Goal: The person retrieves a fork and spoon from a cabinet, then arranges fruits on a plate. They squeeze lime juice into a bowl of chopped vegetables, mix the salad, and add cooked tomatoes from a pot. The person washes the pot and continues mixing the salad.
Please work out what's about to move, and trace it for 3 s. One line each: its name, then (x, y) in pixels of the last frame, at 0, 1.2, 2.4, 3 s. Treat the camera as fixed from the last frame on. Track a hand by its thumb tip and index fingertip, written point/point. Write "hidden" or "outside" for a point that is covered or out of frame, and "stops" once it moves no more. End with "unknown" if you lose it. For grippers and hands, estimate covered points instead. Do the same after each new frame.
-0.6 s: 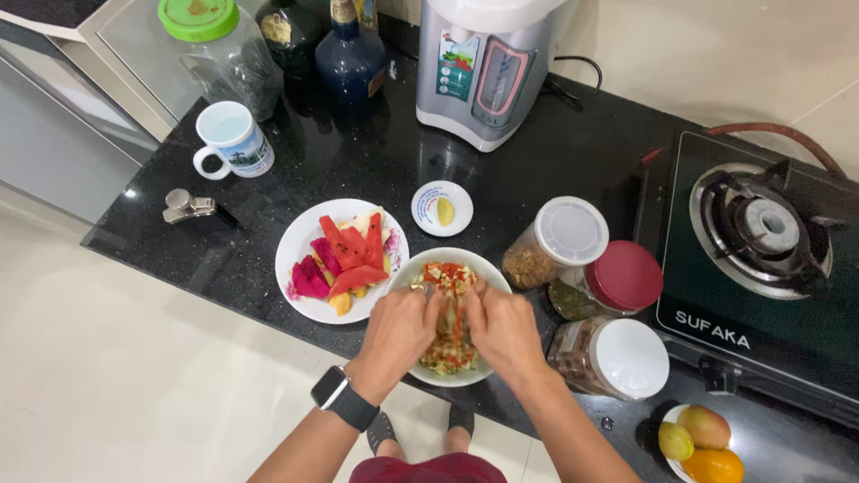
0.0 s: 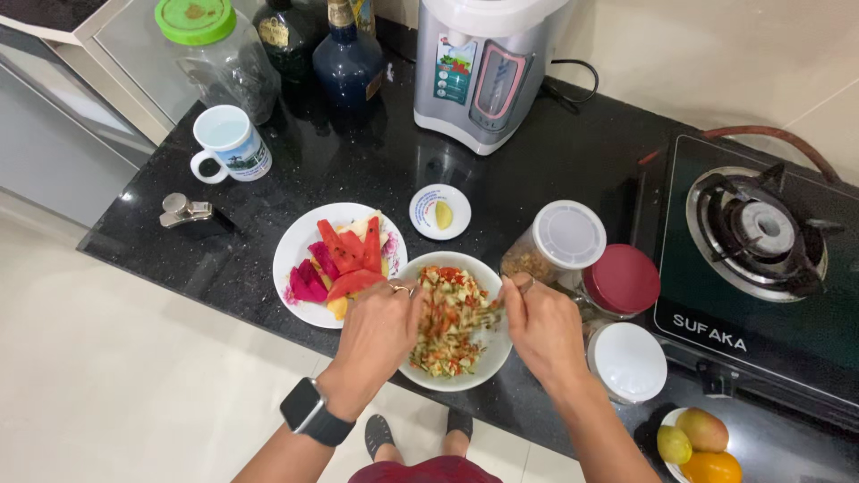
metal spoon: (415, 290) (411, 280) (409, 280) (421, 266)
metal fork: (502, 301) (480, 310) (466, 343) (454, 284)
left hand: (422, 294)/(415, 297) (407, 288)/(407, 286) (401, 288)/(400, 287) (422, 292)/(426, 279)
right hand: (501, 286)/(498, 299) (480, 328)/(473, 324) (488, 346)/(482, 343) (475, 319)/(468, 307)

